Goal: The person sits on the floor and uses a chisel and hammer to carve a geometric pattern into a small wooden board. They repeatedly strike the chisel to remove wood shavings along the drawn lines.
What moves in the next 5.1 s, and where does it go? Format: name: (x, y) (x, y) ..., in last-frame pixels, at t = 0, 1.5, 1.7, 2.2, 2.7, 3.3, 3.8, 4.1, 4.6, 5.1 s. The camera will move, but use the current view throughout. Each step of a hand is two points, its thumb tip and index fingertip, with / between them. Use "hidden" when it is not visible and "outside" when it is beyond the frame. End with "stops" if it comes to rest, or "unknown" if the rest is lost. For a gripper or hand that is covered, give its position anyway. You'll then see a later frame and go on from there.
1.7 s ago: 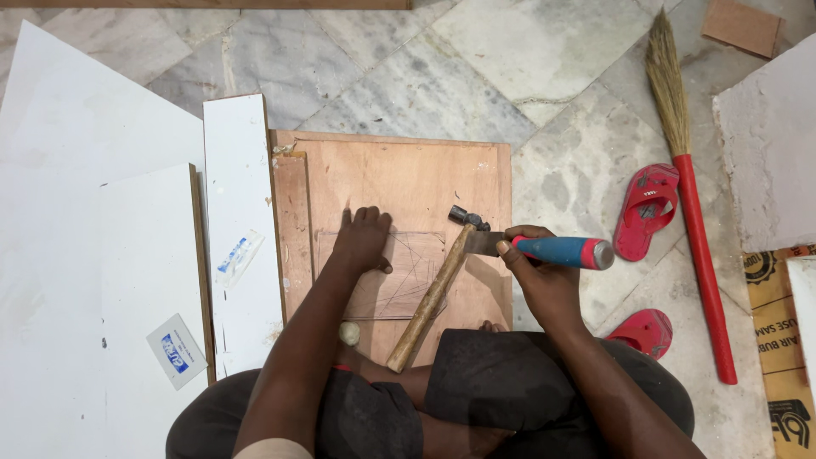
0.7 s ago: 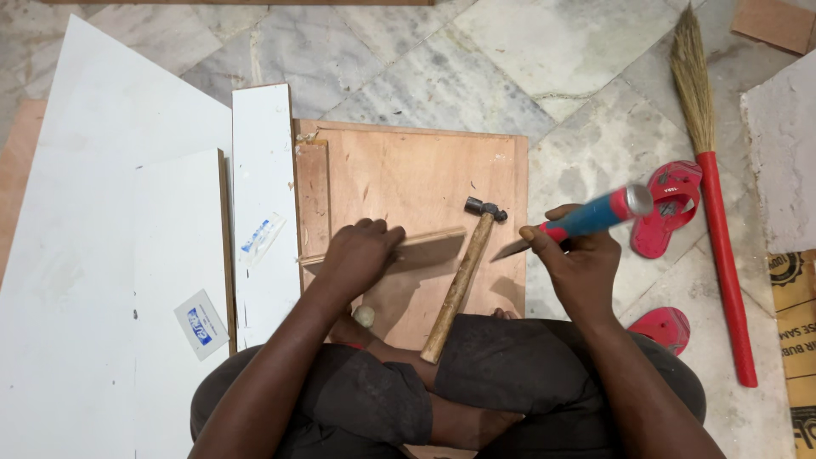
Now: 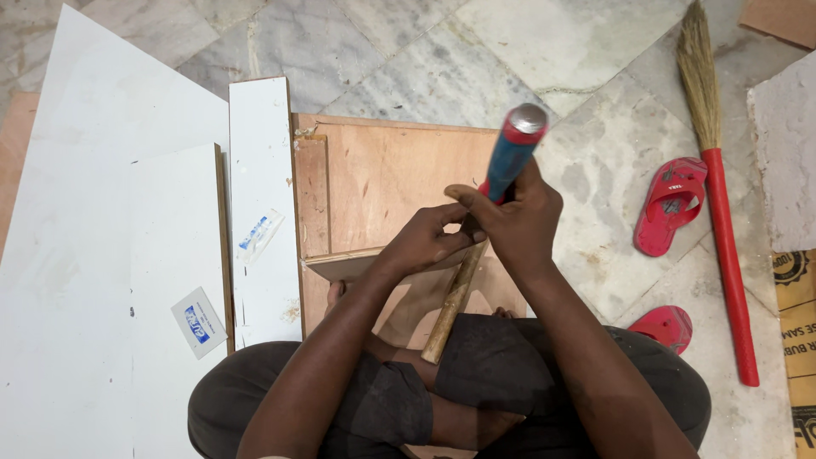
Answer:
chisel with blue and red handle: (497, 181) (466, 160) (467, 158) (485, 172) (499, 190) (491, 182) stops
ball-peen hammer with wooden handle: (459, 283) (552, 241) (585, 253) (638, 288) outside outside outside (742, 307) (774, 329) (729, 304)
left hand: (475, 236)/(481, 219) (475, 211)/(483, 201) (477, 209)/(484, 199) (486, 219)/(485, 211) (485, 230)/(487, 218) (485, 225)/(486, 218) (485, 224)/(484, 217) (489, 225)/(484, 220) (485, 225)/(481, 219) (480, 226)/(482, 218)
right hand: (454, 187)/(487, 176) (541, 221)/(553, 212) (569, 233)/(582, 221) (610, 296)/(631, 266) (784, 342)/outside (751, 322)/(800, 173) (763, 306)/outside (666, 278)/(679, 145) (639, 284)/(646, 138) (623, 274)/(617, 143)

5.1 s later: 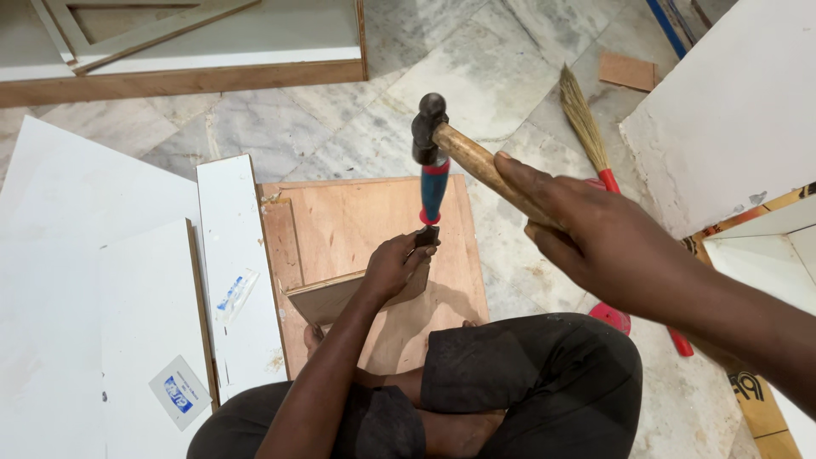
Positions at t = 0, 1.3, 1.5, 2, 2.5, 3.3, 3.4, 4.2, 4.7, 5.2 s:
chisel with blue and red handle: (431, 210) (431, 211) (424, 212) (425, 213) (559, 168) (532, 199) (532, 199) (512, 201) (514, 203) (503, 221)
ball-peen hammer with wooden handle: (555, 217) (563, 224) (580, 207) (461, 214) (584, 181) (555, 230) (555, 228) (538, 203) (539, 193) (535, 177)
small wooden board with drawn pattern: (357, 289) (356, 288) (351, 288) (346, 291) (363, 274) (414, 269) (413, 267) (379, 256) (356, 274) (358, 275)
left hand: (427, 250)/(428, 244) (429, 251)/(427, 247) (425, 250)/(422, 247) (423, 256)/(423, 250) (404, 267)/(401, 254) (403, 281)/(407, 261) (405, 282)/(406, 262) (415, 304)/(401, 240) (408, 302)/(378, 278) (414, 262)/(403, 219)
right hand: (515, 234)/(488, 150) (535, 244)/(521, 168) (563, 224)/(563, 163) (425, 224)/(444, 199) (577, 160)/(581, 144) (573, 186)/(557, 184) (575, 187)/(558, 189) (541, 195)/(531, 190) (535, 198)/(528, 184) (501, 228)/(513, 188)

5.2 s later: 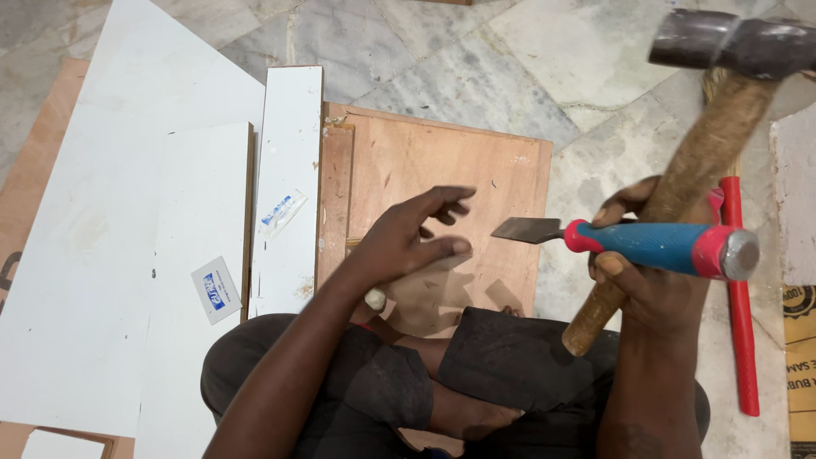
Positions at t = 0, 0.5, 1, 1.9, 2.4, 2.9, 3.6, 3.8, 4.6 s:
chisel with blue and red handle: (606, 238) (500, 206) (503, 166) (518, 186) stops
ball-peen hammer with wooden handle: (678, 191) (535, 163) (527, 179) (542, 193) (540, 194) stops
left hand: (473, 253)/(474, 194) (480, 247)/(487, 232) (471, 222)/(471, 215) (476, 237)/(480, 228) stops
right hand: (600, 249)/(635, 196) (498, 207)/(507, 130) (484, 195)/(508, 148) (496, 207)/(522, 173) (495, 212)/(524, 170) (495, 215)/(520, 171) unknown

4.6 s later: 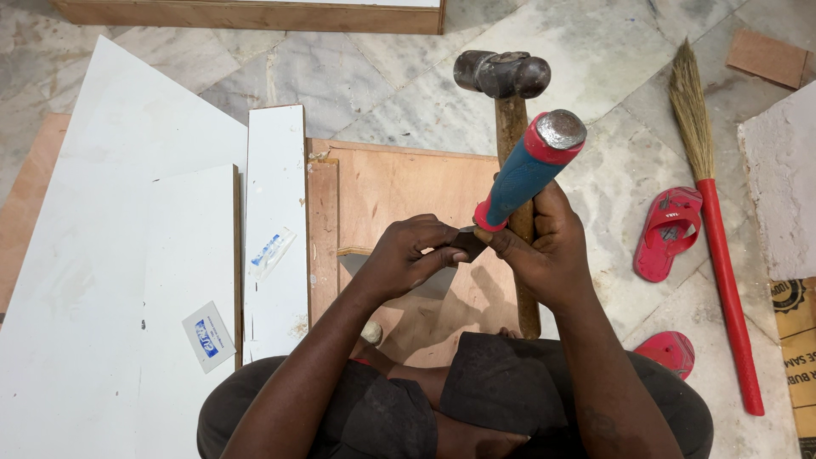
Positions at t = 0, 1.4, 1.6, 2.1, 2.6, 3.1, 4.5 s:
chisel with blue and red handle: (497, 207) (506, 212) (511, 213) (510, 213) (509, 212) (516, 224) (517, 222)
ball-peen hammer with wooden handle: (520, 215) (686, 249) outside outside outside outside outside
right hand: (480, 234)/(497, 186) (665, 242)/(648, 213) (815, 294)/(793, 263) outside/(810, 298) outside/(791, 305) outside/(799, 310) (803, 407)/(753, 343)

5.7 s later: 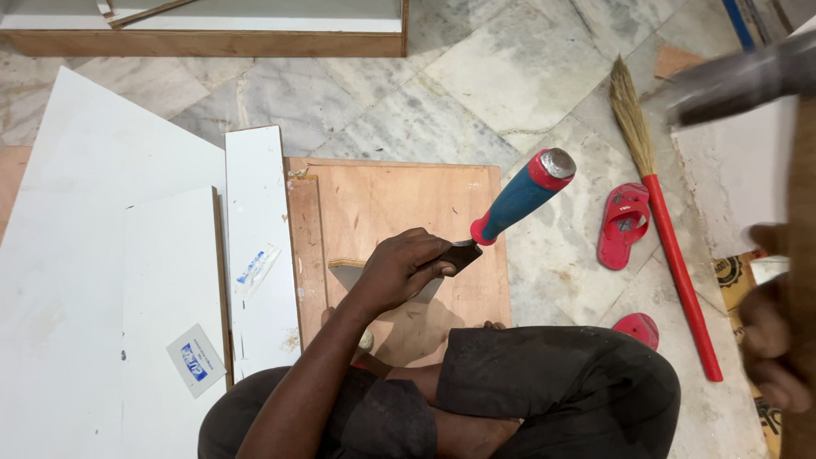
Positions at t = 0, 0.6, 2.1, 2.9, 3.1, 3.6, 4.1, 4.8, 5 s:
chisel with blue and red handle: (493, 223) (474, 207) (496, 202) (536, 220) (544, 253) (524, 296) (494, 290) (534, 246) (532, 231)
ball-peen hammer with wooden handle: (803, 242) (557, 322) (445, 342) stops
small wooden board with drawn pattern: (388, 278) (389, 282) (402, 295) (375, 281) (386, 281) (417, 279) (414, 286) (367, 261) (361, 233)
left hand: (451, 272)/(449, 252) (451, 258)/(441, 244) (414, 266)/(394, 276) (376, 256)/(369, 225) (401, 251)/(394, 217) (438, 261)/(442, 228) (435, 259)/(440, 225) (319, 240)/(322, 233) (314, 245)/(309, 239)
right hand: (744, 309)/(705, 269) (538, 291)/(526, 280) (503, 161)/(501, 164) (540, 197)/(541, 187) (551, 238)/(550, 229) (519, 304)/(526, 280) (481, 297)/(492, 277) (531, 218)/(548, 215) (540, 208)/(551, 194)

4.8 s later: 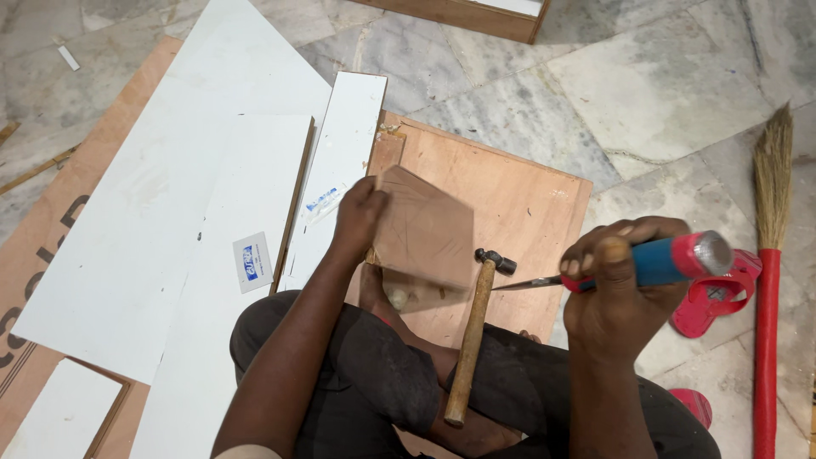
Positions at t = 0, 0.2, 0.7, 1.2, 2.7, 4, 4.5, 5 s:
chisel with blue and red handle: (599, 270) (604, 255) (544, 223) (535, 221) (464, 225) (502, 252) stops
ball-peen hammer with wooden handle: (473, 334) (473, 334) (473, 334) (473, 334) (473, 334) (529, 330) (581, 337) (683, 392)
small wooden board with drawn pattern: (423, 229) (428, 202) (434, 209) (441, 209) (428, 213) stops
left hand: (386, 194)/(390, 189) (380, 198)/(378, 191) (408, 243)/(405, 244) (431, 247)/(434, 215) (473, 239)/(474, 225) (506, 269)/(507, 249) stops
right hand: (607, 239)/(629, 243) (622, 232)/(643, 221) (551, 199)/(573, 189) (538, 202)/(563, 188) (486, 269)/(509, 257) (525, 290)/(517, 286) (555, 345)/(565, 328) (611, 365)/(622, 352)

